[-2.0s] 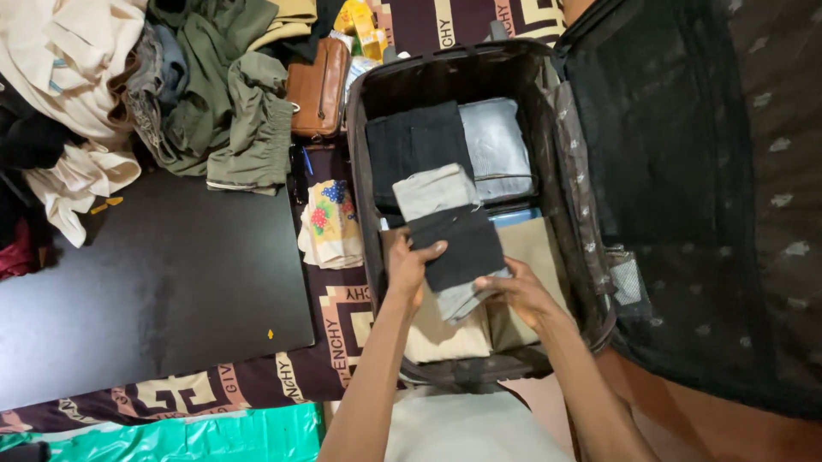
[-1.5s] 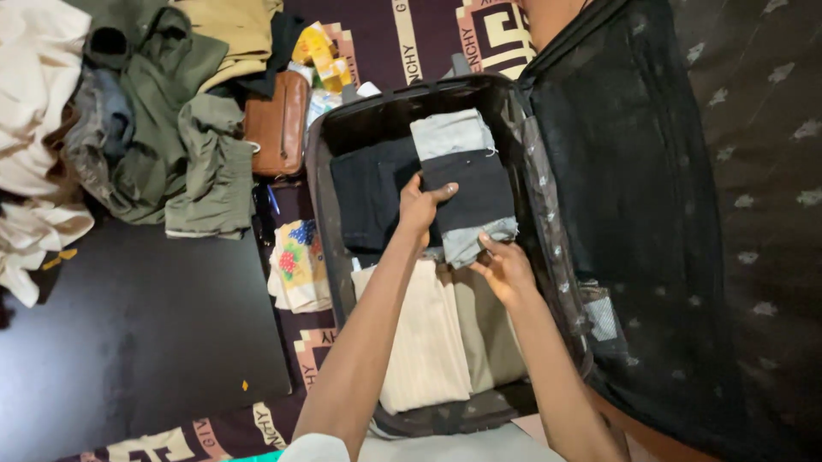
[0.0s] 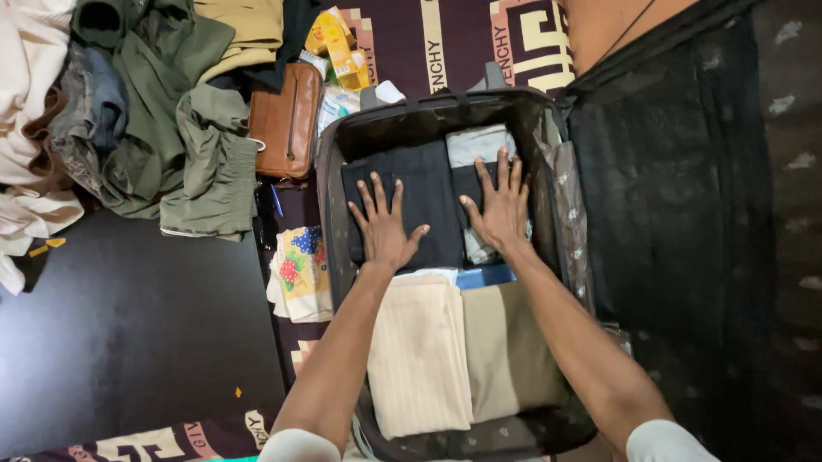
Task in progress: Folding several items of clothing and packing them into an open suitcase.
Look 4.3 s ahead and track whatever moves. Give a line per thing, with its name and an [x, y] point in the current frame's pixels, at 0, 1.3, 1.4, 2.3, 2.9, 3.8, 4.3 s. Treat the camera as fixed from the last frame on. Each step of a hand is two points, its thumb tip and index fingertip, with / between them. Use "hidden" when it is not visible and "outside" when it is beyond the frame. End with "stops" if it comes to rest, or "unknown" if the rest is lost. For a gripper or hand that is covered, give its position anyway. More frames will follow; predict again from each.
left hand: [426, 227]/[395, 180] [387, 269]/[387, 248] [397, 270]/[388, 250] [404, 347]/[396, 324] [321, 377]/[314, 358] outside outside
right hand: [461, 197]/[478, 158] [427, 216]/[428, 178] [426, 216]/[427, 178] [457, 235]/[480, 193] [414, 327]/[406, 304] outside outside/[115, 461]

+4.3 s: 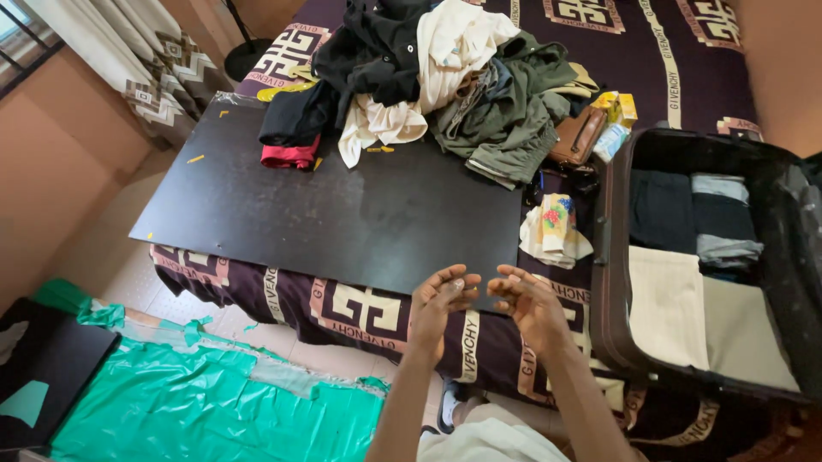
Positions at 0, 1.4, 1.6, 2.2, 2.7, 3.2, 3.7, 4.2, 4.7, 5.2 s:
olive green jacket: [524, 87] [524, 87] [524, 87] [524, 87] [524, 87] [524, 87] [531, 83] [531, 89] [504, 78] [431, 186]
left hand: [456, 281]/[462, 269] [440, 196]/[448, 192] [434, 192]/[442, 189] [443, 191]/[432, 218] [408, 166]/[410, 185] [414, 194]/[417, 202] [418, 198]/[422, 202] [434, 195]/[436, 201] [436, 117]/[467, 133] [397, 198]/[409, 202]
right hand: [516, 279]/[501, 270] [489, 195]/[476, 185] [474, 193]/[468, 186] [434, 173]/[437, 176] [406, 155]/[398, 159] [464, 171]/[455, 174] [503, 139]/[538, 127] [532, 116]/[550, 110] [495, 120]/[514, 78] [490, 195]/[481, 202]

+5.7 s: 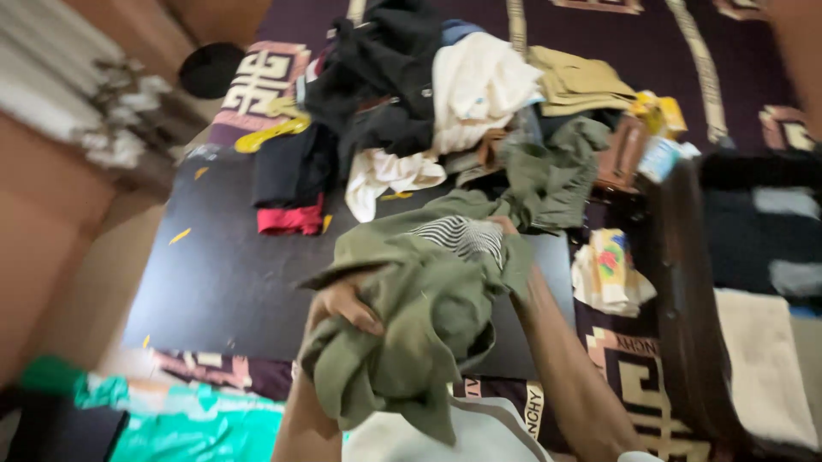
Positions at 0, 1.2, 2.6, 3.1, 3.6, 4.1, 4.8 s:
olive green jacket: [417, 308] [396, 273] [367, 279] [374, 284] stops
folded navy and red clothes: [293, 180] [293, 180] [293, 180] [293, 180] [287, 184] [278, 105] [305, 111]
heap of black, white and denim clothes: [417, 92] [417, 92] [417, 92] [417, 92] [417, 92] [417, 92] [426, 107]
left hand: [341, 345]/[358, 319] [295, 287]/[285, 271] [270, 303]/[269, 297] [258, 214]/[246, 211] [280, 195]/[293, 196] [267, 127]/[281, 124] [358, 145]/[340, 167]
right hand: [523, 196]/[495, 203] [461, 309]/[498, 322] [294, 340]/[287, 318] [328, 295]/[328, 282] [348, 285]/[348, 274] [354, 242]/[354, 233] [487, 173]/[502, 180]

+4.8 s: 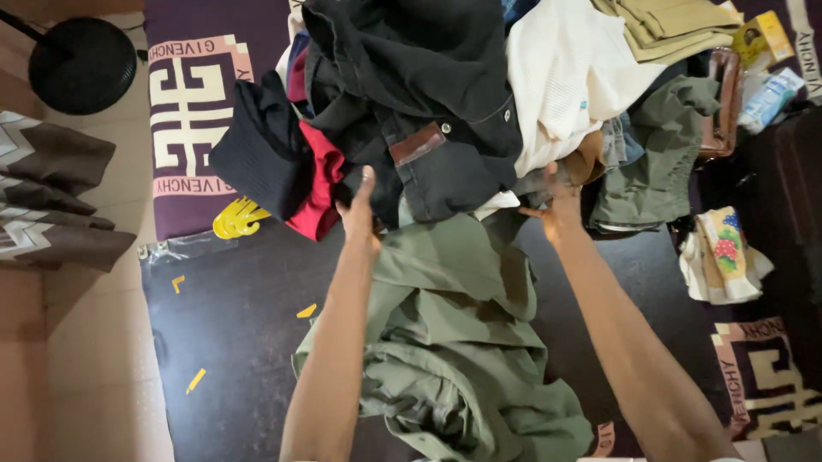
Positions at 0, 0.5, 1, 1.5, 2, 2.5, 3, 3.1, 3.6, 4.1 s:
olive green jacket: [443, 340] [443, 340] [443, 340] [443, 340] [443, 340] [443, 340] [417, 324] [413, 320] [479, 323] [411, 302]
heap of black, white and denim clothes: [469, 103] [455, 91] [441, 66] stops
grey-green shorts: [658, 154] [658, 154] [658, 154] [675, 157] [726, 73] [638, 19] stops
left hand: [369, 174]/[338, 195] [386, 143]/[377, 151] [378, 98]/[376, 114] [401, 172]/[392, 170] [446, 283]/[439, 269] [384, 350]/[378, 337] [418, 378]/[407, 391] [442, 369]/[405, 371] [277, 363]/[277, 357] [247, 368]/[249, 362]
right hand: [556, 169]/[563, 163] [516, 136]/[505, 130] [500, 84]/[505, 78] [604, 188]/[674, 158] [741, 128]/[791, 88] [549, 194]/[569, 172] [485, 353]/[491, 336] [467, 351]/[477, 337] [609, 274]/[628, 242] [508, 355]/[530, 331]

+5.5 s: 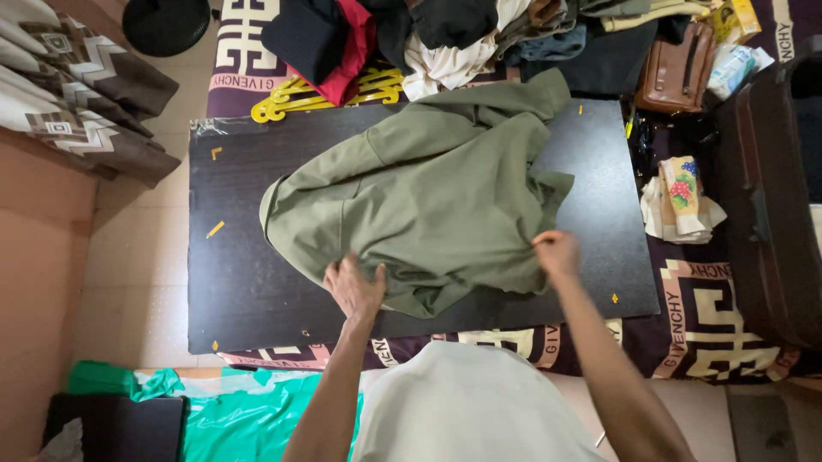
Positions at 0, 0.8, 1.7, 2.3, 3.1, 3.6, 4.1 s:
olive green jacket: [430, 205] [456, 210] [448, 225] [436, 238] [451, 237] [452, 234] [455, 242]
left hand: [382, 269]/[352, 254] [414, 300]/[406, 292] [370, 296]/[366, 308] [343, 308]/[350, 300] [347, 285]/[340, 292] [328, 290]/[306, 308] [382, 254]/[364, 232]
right hand: [537, 247]/[531, 245] [527, 278]/[556, 261] [472, 315]/[468, 316] [473, 299]/[467, 300] [574, 198]/[587, 196] [575, 201]/[579, 195] [589, 173]/[603, 166]

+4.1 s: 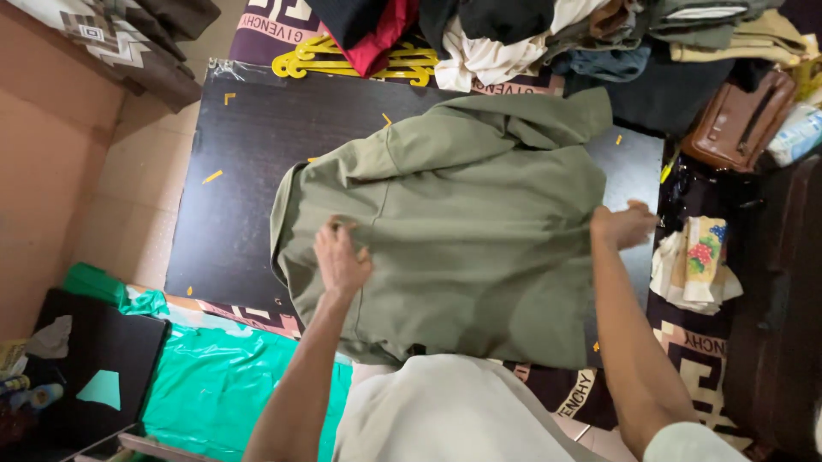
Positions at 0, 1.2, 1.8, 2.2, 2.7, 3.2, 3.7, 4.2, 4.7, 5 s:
olive green jacket: [450, 244] [438, 256] [436, 250] [439, 225] [432, 210] [430, 211] [432, 215] [427, 222] [433, 223] [443, 231]
left hand: [365, 249]/[350, 222] [408, 209]/[395, 183] [401, 189]/[385, 171] [394, 151]/[377, 119] [507, 185]/[495, 188] [488, 174]/[486, 182] [511, 143]/[510, 151] [519, 174]/[512, 157] [432, 221]/[431, 210] [390, 241]/[387, 233]
right hand: [607, 208]/[625, 204] [488, 147]/[481, 112] [565, 148]/[575, 159] [585, 161]/[585, 151] [518, 144]/[525, 144] [535, 218]/[525, 174] [556, 210]/[568, 201] [582, 229]/[595, 230] [548, 235]/[557, 238] [601, 250]/[604, 247]

